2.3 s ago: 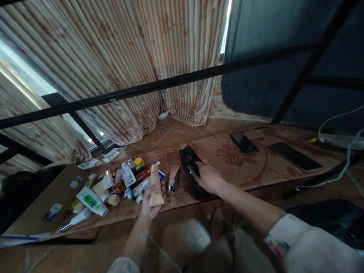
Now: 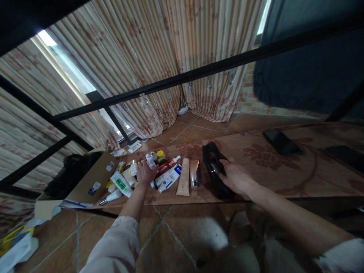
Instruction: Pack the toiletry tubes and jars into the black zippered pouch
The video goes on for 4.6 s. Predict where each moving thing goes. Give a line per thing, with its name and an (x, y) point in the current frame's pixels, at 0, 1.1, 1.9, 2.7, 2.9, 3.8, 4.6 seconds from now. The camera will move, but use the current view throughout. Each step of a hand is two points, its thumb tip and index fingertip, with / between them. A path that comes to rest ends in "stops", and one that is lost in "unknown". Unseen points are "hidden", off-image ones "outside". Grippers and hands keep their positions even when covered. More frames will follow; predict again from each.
white tube with purple print: (150, 162) (188, 174) (186, 174) (185, 176) stops
left hand: (157, 166)/(146, 161) (183, 177)/(189, 169) (182, 176)/(188, 170) (179, 173)/(187, 170) (179, 174)/(188, 171) stops

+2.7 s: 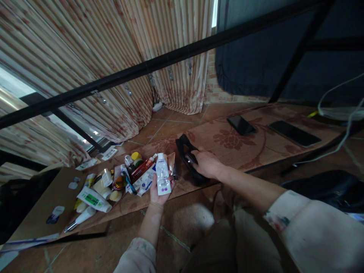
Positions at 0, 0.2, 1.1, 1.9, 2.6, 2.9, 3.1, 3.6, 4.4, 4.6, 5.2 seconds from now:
white tube with purple print: (163, 174) (163, 175) (164, 175) (164, 176) (164, 176) (165, 176) (165, 176) (167, 177) (154, 164) (159, 165) (153, 167)
left hand: (156, 173)/(165, 168) (156, 173)/(165, 169) (157, 174)/(166, 171) (157, 174)/(166, 171) (158, 175)/(166, 171) (159, 176)/(165, 171) (159, 175)/(166, 170) (163, 176)/(167, 172) (159, 169)/(158, 173) (162, 171)/(159, 171) (167, 176)/(163, 171)

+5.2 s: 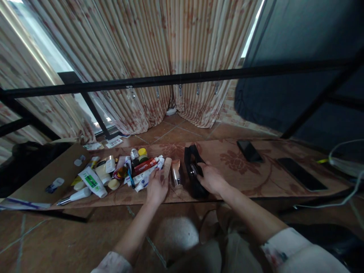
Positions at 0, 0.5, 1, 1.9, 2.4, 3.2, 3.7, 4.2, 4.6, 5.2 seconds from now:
white tube with purple print: (159, 166) (156, 174) stops
left hand: (169, 179)/(167, 173) (179, 186)/(181, 180) (187, 174)/(185, 169) (187, 177)/(182, 168) (177, 181)/(177, 173) (181, 182)/(176, 172) stops

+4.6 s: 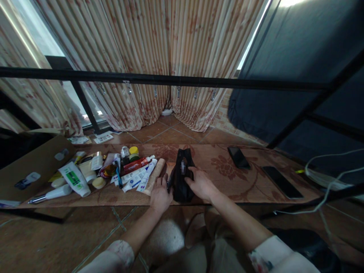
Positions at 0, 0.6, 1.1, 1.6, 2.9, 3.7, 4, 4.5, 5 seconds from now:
left hand: (171, 187)/(167, 174) (171, 187)/(167, 174) (171, 187)/(167, 174) (171, 187)/(167, 174) (171, 187)/(167, 175) (171, 187)/(167, 174) (171, 191)/(167, 177) (153, 193)/(151, 180) (127, 182)/(118, 177)

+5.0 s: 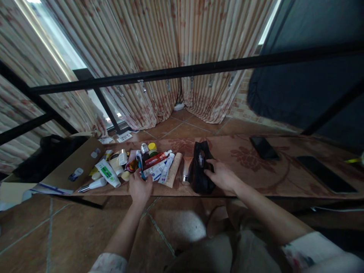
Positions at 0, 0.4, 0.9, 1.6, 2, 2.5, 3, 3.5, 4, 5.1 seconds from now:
white tube with purple print: (167, 168) (167, 168) (167, 168) (170, 164) (172, 160) (198, 158) (200, 160) (211, 157) (207, 166) (213, 163)
left hand: (150, 175)/(141, 170) (148, 172)/(138, 170) (172, 178)/(168, 170) (164, 175)/(165, 173) (164, 168)/(165, 168) (189, 170)/(186, 165) (185, 167)/(183, 164) (194, 151)/(195, 152) (204, 155)/(205, 157) (200, 154)/(203, 150)
right hand: (206, 170)/(204, 163) (206, 170)/(205, 163) (207, 170)/(205, 163) (206, 172)/(205, 162) (206, 172)/(205, 163) (208, 164)/(205, 156) (209, 166)/(205, 158) (212, 168)/(206, 158) stops

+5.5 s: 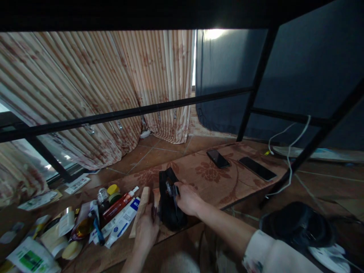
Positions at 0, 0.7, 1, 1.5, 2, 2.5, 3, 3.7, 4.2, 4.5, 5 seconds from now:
shiny silver tube: (156, 204) (151, 210) (144, 215) (146, 213) (145, 214) (145, 214) (140, 211) (141, 205) (140, 195) (144, 183) (143, 188)
left hand: (156, 212)/(156, 205) (157, 210)/(159, 212) (154, 215)/(153, 213) (154, 209)/(158, 211) (155, 209)/(156, 210) (155, 208)/(157, 209) (156, 207)/(156, 206) (150, 198)/(154, 193) (159, 191)/(160, 187) (165, 186)/(163, 183) (157, 190)/(156, 187)
right hand: (179, 197)/(174, 189) (180, 197)/(173, 190) (179, 197)/(173, 190) (178, 197)/(172, 190) (178, 197)/(172, 190) (178, 197)/(172, 190) (176, 197)/(171, 189) (177, 192)/(170, 187) (175, 190)/(168, 186) stops

